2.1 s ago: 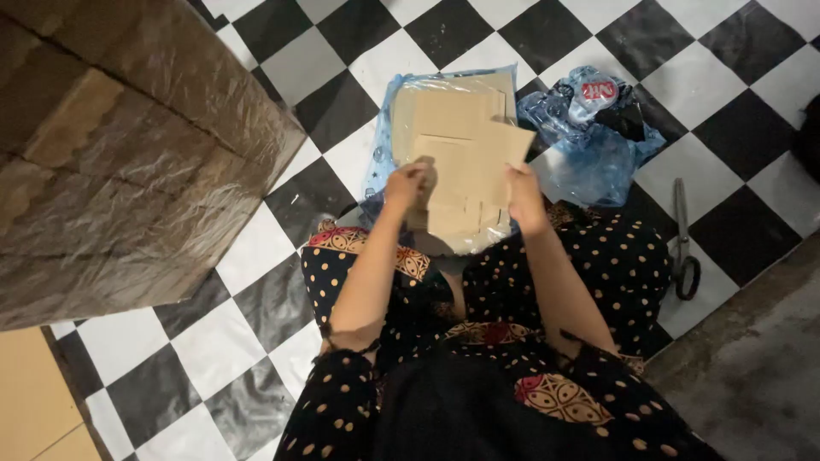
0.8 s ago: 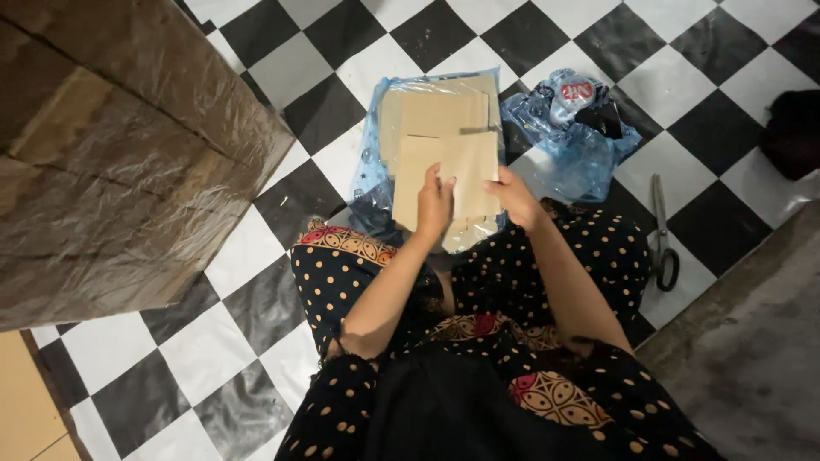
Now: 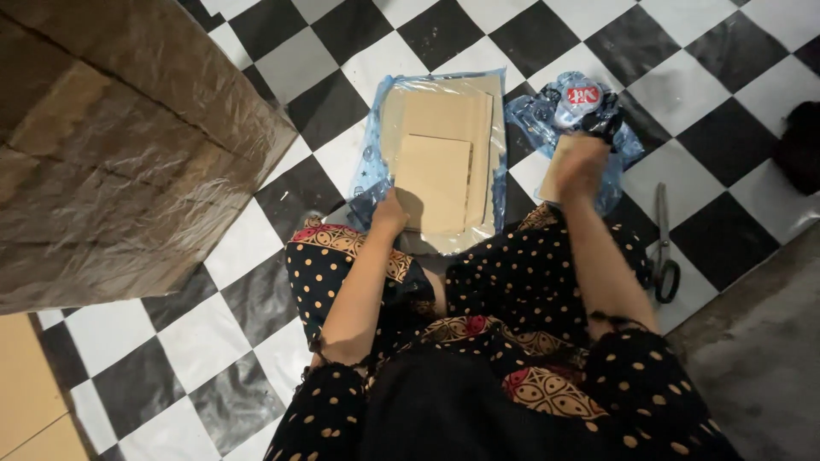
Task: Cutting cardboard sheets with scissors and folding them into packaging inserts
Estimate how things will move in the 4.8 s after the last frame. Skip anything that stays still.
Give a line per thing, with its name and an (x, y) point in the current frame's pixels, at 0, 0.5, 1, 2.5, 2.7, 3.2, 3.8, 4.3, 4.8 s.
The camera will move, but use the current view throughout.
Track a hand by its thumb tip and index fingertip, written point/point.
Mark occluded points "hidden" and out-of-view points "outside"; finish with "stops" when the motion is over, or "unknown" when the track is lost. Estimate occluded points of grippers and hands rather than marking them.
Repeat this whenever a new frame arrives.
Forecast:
medium brown cardboard sheet: (432, 183) (424, 177) (430, 187) (429, 166) (414, 169) (397, 172) (394, 172) (396, 168) (387, 168)
left hand: (407, 214)/(392, 192) (409, 211)/(391, 188) (409, 211)/(397, 191) (428, 173)/(418, 162) (417, 167)/(416, 162) (410, 166)/(414, 158) (413, 162)/(412, 153) (416, 158)/(415, 148) (399, 156)/(404, 162)
right hand: (579, 141)/(577, 146) (459, 148)/(478, 133) (454, 165)/(460, 147) (460, 177)/(470, 176) (462, 193)/(463, 162) (446, 198)/(431, 170) (451, 201)/(427, 173) (459, 184)/(457, 185) (449, 195)/(444, 193)

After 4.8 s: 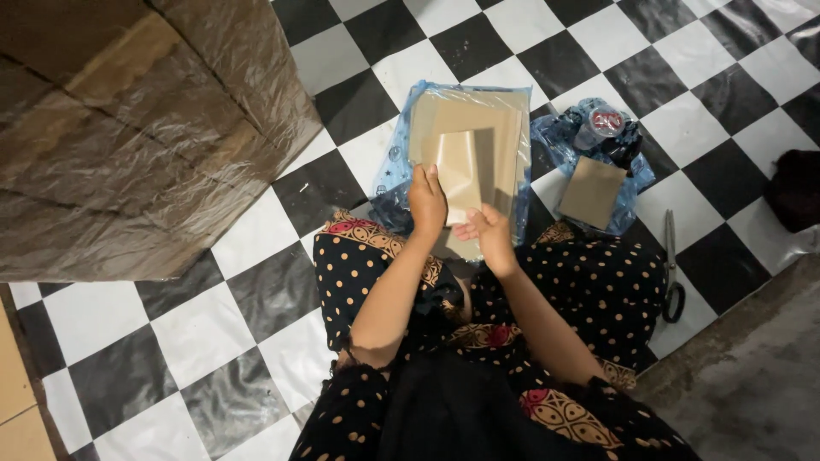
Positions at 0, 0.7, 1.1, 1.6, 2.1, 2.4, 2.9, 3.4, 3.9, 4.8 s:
black-handled scissors: (671, 269) (671, 269) (671, 269) (671, 269) (671, 269) (652, 270) (645, 271) (711, 225) (490, 263) (487, 254)
medium brown cardboard sheet: (457, 177) (474, 194) (477, 208) (452, 185) (414, 167) (408, 166) (406, 172) (411, 173) (412, 172) (424, 166)
left hand: (432, 167)/(434, 174) (456, 177)/(454, 179) (461, 188)/(460, 188) (434, 172)/(433, 178) (402, 169)/(404, 168) (397, 172)/(402, 171) (395, 173)/(402, 174) (405, 177)/(412, 176) (403, 176)/(405, 174) (410, 168)/(411, 166)
right hand: (473, 211)/(466, 208) (480, 190)/(487, 184) (502, 178)/(503, 178) (462, 215)/(459, 214) (601, 213)/(607, 214) (648, 275)/(646, 289) (638, 299)/(651, 306) (692, 256)/(676, 242) (506, 309)/(465, 311) (520, 283)/(471, 302)

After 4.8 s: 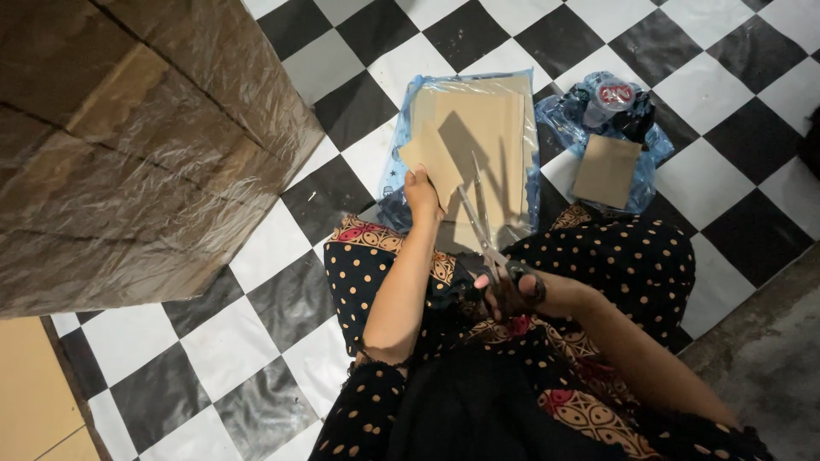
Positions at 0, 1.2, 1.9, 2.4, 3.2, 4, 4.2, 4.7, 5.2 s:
black-handled scissors: (492, 254) (495, 234) (505, 214) (506, 209) (506, 201) (494, 193) (495, 193) (495, 192) (601, 186)
medium brown cardboard sheet: (433, 164) (460, 172) (475, 179) (474, 177) (472, 179) (456, 182) stops
left hand: (419, 169)/(420, 166) (435, 163)/(438, 172) (452, 168)/(453, 171) (452, 168)/(454, 172) (453, 170)/(453, 174) (464, 227)/(458, 181) (460, 222)/(451, 185) (448, 211)/(444, 185) (453, 207)/(447, 191)
right hand: (532, 278)/(487, 300) (502, 265)/(485, 281) (527, 237)/(482, 249) (513, 235)/(488, 248) (515, 199)/(489, 226) (493, 191)/(476, 217) (490, 192)/(473, 217) (493, 190)/(476, 215) (592, 189)/(580, 199)

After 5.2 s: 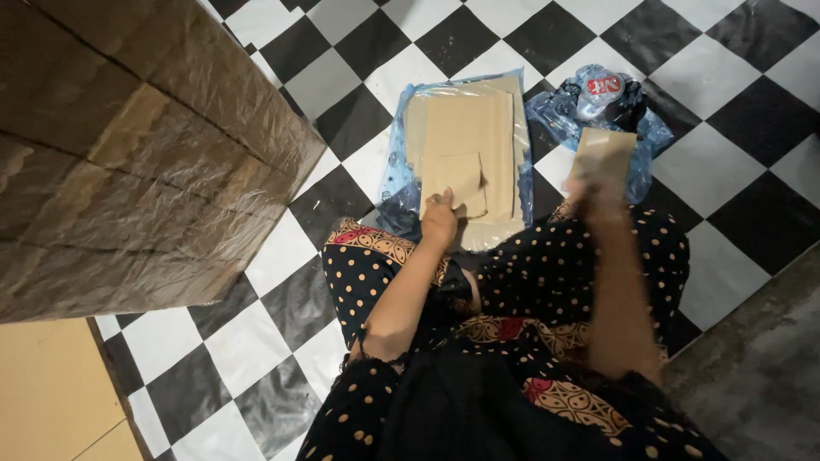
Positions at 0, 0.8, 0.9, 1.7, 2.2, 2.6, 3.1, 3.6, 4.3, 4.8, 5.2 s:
black-handled scissors: (587, 179) (714, 233) (706, 255) stops
small brown cardboard pieces: (606, 159) (606, 159) (606, 159) (606, 159) (606, 159) (606, 159) (606, 159) (606, 159) (606, 159) (581, 171) (586, 162)
medium brown cardboard sheet: (455, 184) (426, 158) (415, 160) (488, 193) (493, 188) (519, 185) (504, 192) (481, 194) (610, 142) (643, 116) (591, 154)
small brown cardboard piece: hidden (454, 191) (454, 191) (448, 188) (456, 170) (464, 181) (468, 198) hidden hidden hidden hidden
left hand: (451, 207)/(445, 192) (411, 181)/(413, 181) (408, 181)/(405, 180) (455, 201)/(435, 180) (447, 183)/(443, 175) (440, 174)/(443, 166) (464, 189)/(468, 186) (468, 182)/(455, 176) (508, 204)/(521, 195) (547, 190)/(533, 181) (542, 188)/(539, 180)
right hand: (586, 182)/(575, 193) (681, 225)/(692, 224) (601, 195)/(610, 185) (496, 186)/(500, 178) (501, 179)/(504, 173) (527, 184)/(535, 169) (513, 182)/(517, 178) (483, 188)/(492, 179) (614, 138)/(627, 136) (638, 134)/(647, 124) (595, 165)/(595, 162)

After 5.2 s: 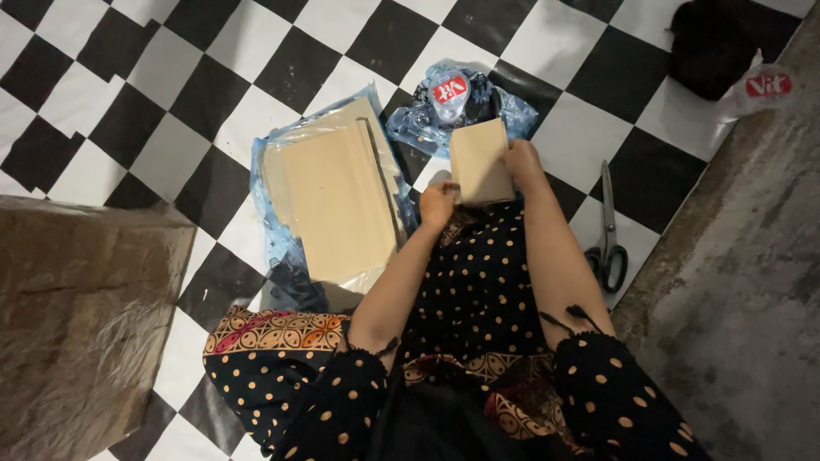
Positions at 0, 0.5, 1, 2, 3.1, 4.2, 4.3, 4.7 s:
large brown cardboard sheet: (340, 202) (340, 202) (340, 202) (326, 214) (258, 302) (333, 241) (342, 238) (343, 236)
left hand: (458, 194)/(454, 187) (458, 181)/(450, 172) (464, 179)/(448, 163) (335, 234)/(324, 230) (283, 223)/(295, 202) (348, 241)/(343, 236) (346, 238)/(343, 236) (344, 235)/(340, 239)
right hand: (501, 156)/(502, 152) (497, 163)/(504, 165) (478, 152)/(497, 154) (422, 194)/(420, 181) (393, 183)/(374, 186) (413, 224)/(422, 211) (417, 220)/(423, 209) (421, 203)/(431, 193)

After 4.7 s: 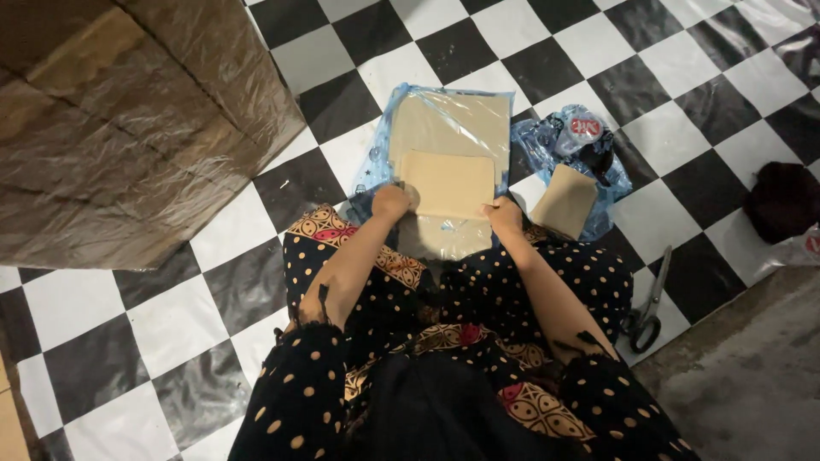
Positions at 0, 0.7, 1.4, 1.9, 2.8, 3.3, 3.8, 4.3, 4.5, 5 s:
large brown cardboard sheet: (448, 184) (447, 181) (448, 185) (451, 183) (449, 181) (449, 183) (454, 180) (453, 176) (454, 175) (462, 156)
left hand: (406, 195)/(397, 197) (415, 193)/(400, 185) (460, 201)/(460, 175) (466, 202)/(462, 169) (434, 207)/(430, 173) (404, 190)/(399, 178) (420, 207)/(400, 199) (417, 202)/(402, 196) (417, 204)/(401, 197) (431, 170)/(388, 133)
right hand: (484, 204)/(494, 202) (487, 202)/(493, 201) (490, 203)/(494, 201) (481, 209)/(500, 203) (478, 206)/(497, 203) (479, 207)/(499, 204) (482, 205)/(502, 203) (484, 200)/(505, 196) (485, 192)/(494, 194) (509, 158)/(517, 147)

